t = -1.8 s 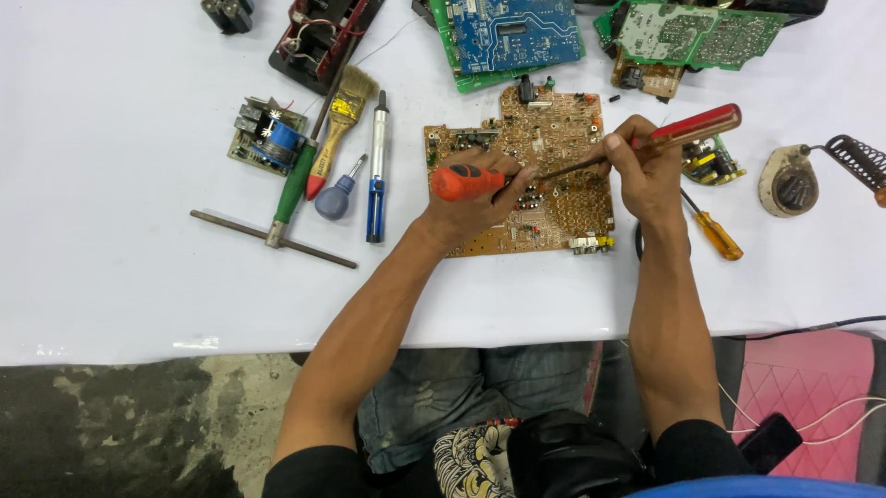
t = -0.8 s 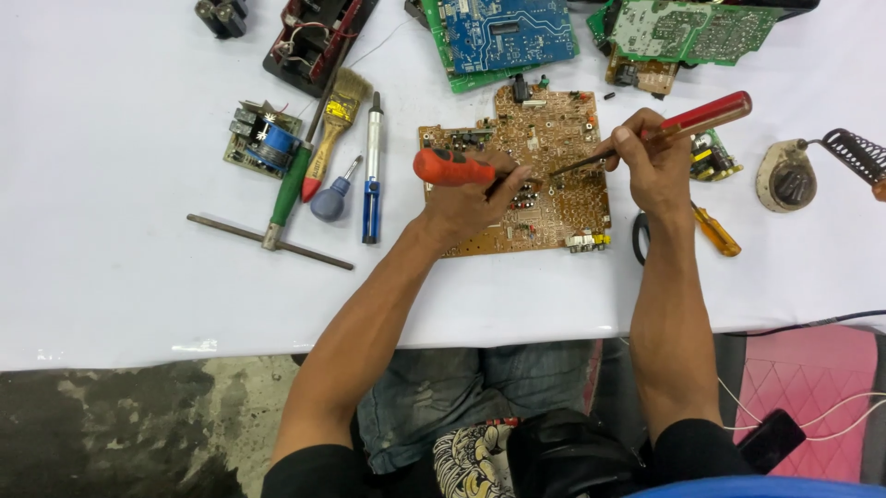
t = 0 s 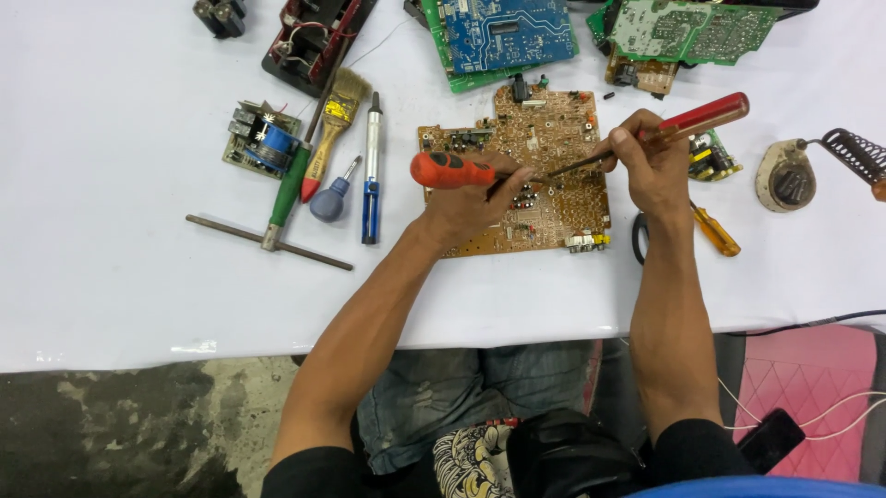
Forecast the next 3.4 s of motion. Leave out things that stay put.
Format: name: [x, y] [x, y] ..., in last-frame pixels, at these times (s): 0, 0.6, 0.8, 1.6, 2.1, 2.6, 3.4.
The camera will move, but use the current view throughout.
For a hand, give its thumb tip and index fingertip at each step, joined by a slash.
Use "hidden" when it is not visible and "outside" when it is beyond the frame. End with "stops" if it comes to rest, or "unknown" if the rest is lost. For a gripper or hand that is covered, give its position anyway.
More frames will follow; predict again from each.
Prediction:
orange-handled screwdriver with black grip spots: [468, 172] [462, 166] [469, 171] [469, 180] [460, 167] [451, 142] [448, 161]
screwdriver with translucent red handle: [656, 134] [670, 128] [662, 126] [661, 131] [651, 136] [621, 149] [588, 178]
left hand: [530, 174]/[519, 182] [523, 163]/[516, 172] [527, 166]/[521, 174] [520, 160]/[517, 161] [506, 150]/[498, 156] [497, 143]/[481, 161] [492, 156]/[477, 172]
right hand: [610, 130]/[608, 147] [632, 116]/[629, 132] [622, 116]/[620, 133] [626, 114]/[622, 129] [614, 122]/[611, 134] [585, 135]/[584, 144] [540, 170]/[543, 174]

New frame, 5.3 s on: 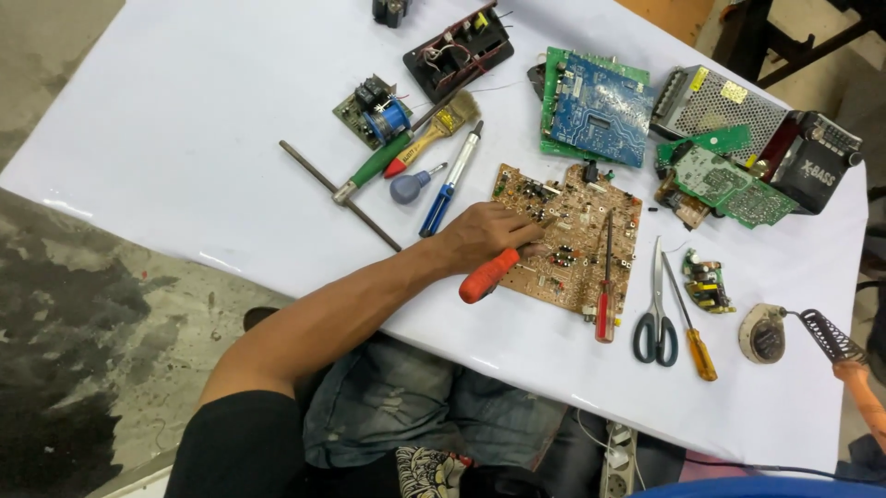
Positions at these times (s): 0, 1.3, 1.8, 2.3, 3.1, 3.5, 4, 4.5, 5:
orange-handled screwdriver with black grip spots: [504, 261] [504, 262] [505, 266] [498, 262] [495, 236] [494, 243] [494, 238] [493, 238] [485, 238]
screwdriver with translucent red handle: [606, 281] [606, 281] [606, 281] [613, 281] [635, 254] [641, 268] [642, 281] [630, 280] [632, 279]
left hand: [543, 253]/[532, 243] [549, 252]/[548, 239] [553, 252]/[544, 241] [550, 251]/[546, 239] [555, 243]/[541, 236] [554, 244]/[541, 237] [554, 240]/[535, 237] [552, 238]/[532, 236] [545, 232]/[525, 232]

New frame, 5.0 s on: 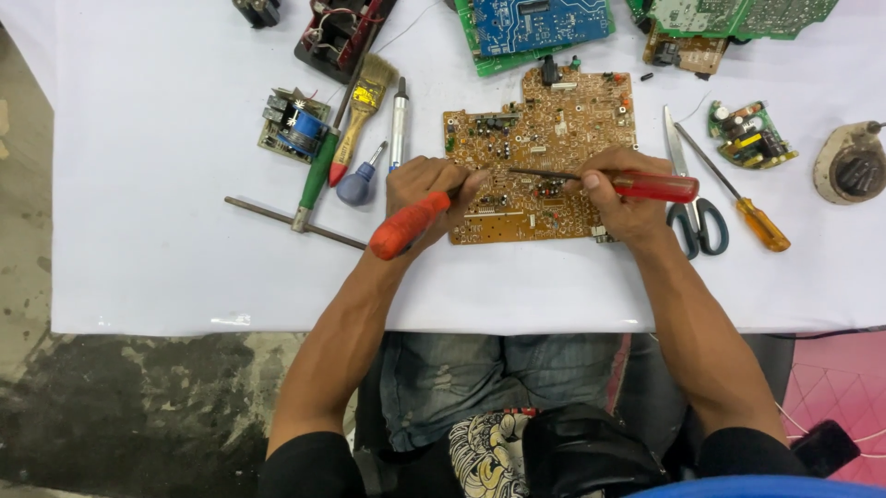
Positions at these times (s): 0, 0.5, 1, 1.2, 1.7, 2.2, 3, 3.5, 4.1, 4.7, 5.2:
orange-handled screwdriver with black grip spots: [426, 212] [428, 205] [435, 205] [431, 203] [427, 201] [429, 205] [435, 207] [418, 197] [418, 190] [411, 187] [425, 185]
screwdriver with translucent red handle: [609, 181] [614, 175] [603, 173] [603, 171] [605, 180] [601, 178] [623, 169] [630, 156] [631, 152] stops
left hand: [484, 178]/[468, 185] [480, 169]/[466, 178] [480, 170]/[467, 175] [480, 169]/[466, 177] [485, 178]/[470, 189] [487, 173]/[477, 177] [486, 176]/[473, 188] [473, 153]/[467, 157] [482, 155]/[478, 159] [478, 154]/[478, 163] [485, 158]/[486, 164]
right hand: [588, 169]/[580, 176] [589, 164]/[584, 172] [578, 162]/[573, 165] [576, 162]/[572, 167] [578, 170]/[573, 178] [573, 164]/[569, 168] [596, 152]/[590, 163] [608, 135]/[603, 146] [604, 134]/[599, 140] [605, 134]/[600, 143] [612, 131]/[605, 142]

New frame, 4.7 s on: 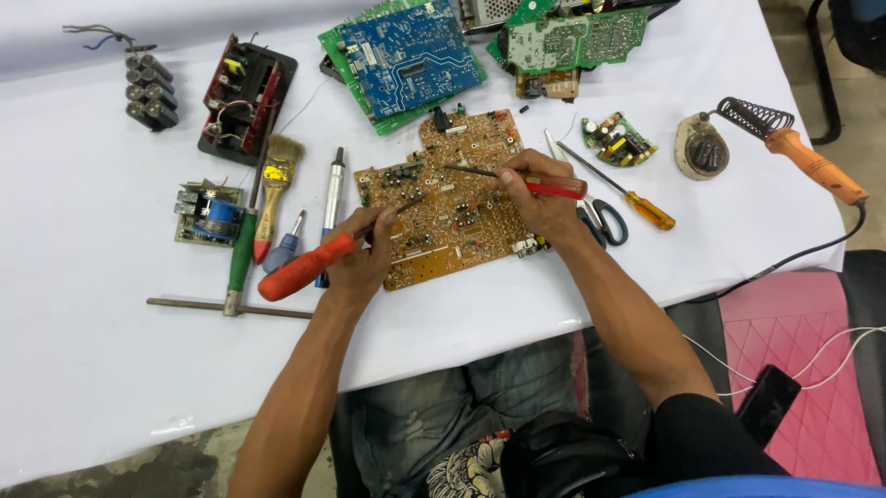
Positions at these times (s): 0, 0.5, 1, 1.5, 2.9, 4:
orange-handled screwdriver with black grip spots: [334, 250] [347, 245] [347, 247] [357, 251] [372, 252] [378, 251]
screwdriver with translucent red handle: [521, 178] [521, 176] [523, 172] [516, 173] [521, 176] [545, 163]
left hand: [389, 208]/[391, 215] [396, 209]/[400, 214] [394, 209]/[397, 212] [401, 210]/[401, 209] [415, 215]/[411, 203] [416, 212]/[414, 201]
right hand: [493, 168]/[493, 176] [499, 164]/[497, 174] [499, 163]/[496, 171] [492, 167]/[489, 173] [495, 165]/[495, 171] [524, 149]/[521, 157]

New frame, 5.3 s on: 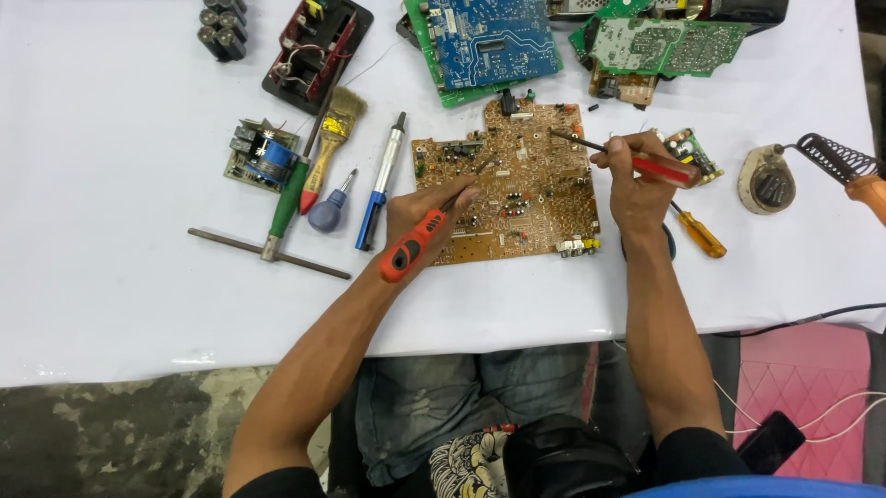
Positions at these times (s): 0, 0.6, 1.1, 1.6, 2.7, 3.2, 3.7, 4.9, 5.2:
orange-handled screwdriver with black grip spots: [432, 225] [428, 226] [421, 224] [423, 225] [405, 207] [382, 186] [378, 178] [391, 198] [402, 214]
screwdriver with translucent red handle: [629, 156] [630, 162] [638, 167] [627, 170] [656, 161] [656, 161] [646, 163] [616, 168] [616, 165]
left hand: [475, 194]/[476, 181] [474, 193]/[476, 183] [474, 195]/[475, 188] [482, 203]/[484, 198] [470, 200]/[470, 193] [454, 194]/[455, 194] [451, 192]/[449, 200] [450, 186]/[457, 183] [458, 185]/[463, 180]
right hand: [612, 140]/[606, 150] [617, 141]/[611, 155] [622, 146]/[612, 164] [612, 149]/[603, 168] [637, 149]/[630, 168] [642, 149]/[636, 164] [630, 148]/[627, 162] [600, 151]/[592, 164] [601, 150]/[592, 163]

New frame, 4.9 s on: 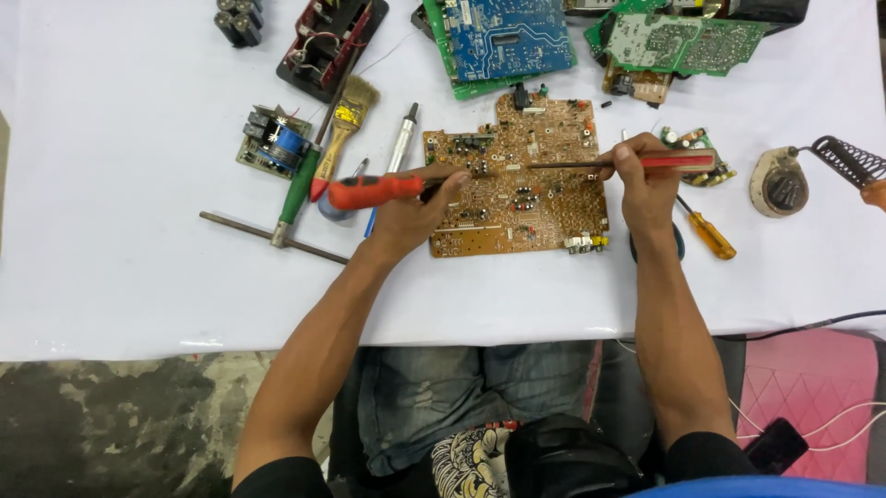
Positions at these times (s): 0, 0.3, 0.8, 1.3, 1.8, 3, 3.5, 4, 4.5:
orange-handled screwdriver with black grip spots: [403, 187] [413, 203] [429, 214] [425, 210] [429, 213] [432, 213] [431, 210] [425, 211] [443, 94]
screwdriver with translucent red handle: [629, 163] [629, 161] [607, 163] [606, 163] [613, 167] [624, 160] [599, 154] [578, 161] [576, 174]
left hand: [462, 176]/[469, 173] [470, 175]/[475, 170] [478, 183]/[481, 171] [477, 179]/[478, 170] [481, 183]/[481, 173] [481, 180]/[480, 169] [481, 180]/[477, 164] [481, 184]/[481, 172] [499, 128]/[488, 129]
right hand: [613, 146]/[605, 159] [615, 145]/[605, 159] [589, 151]/[586, 157] [587, 150]/[584, 157] [589, 149]/[584, 159] [608, 142]/[605, 152] [575, 145]/[577, 144] [550, 167]/[556, 155] [549, 173]/[547, 169]

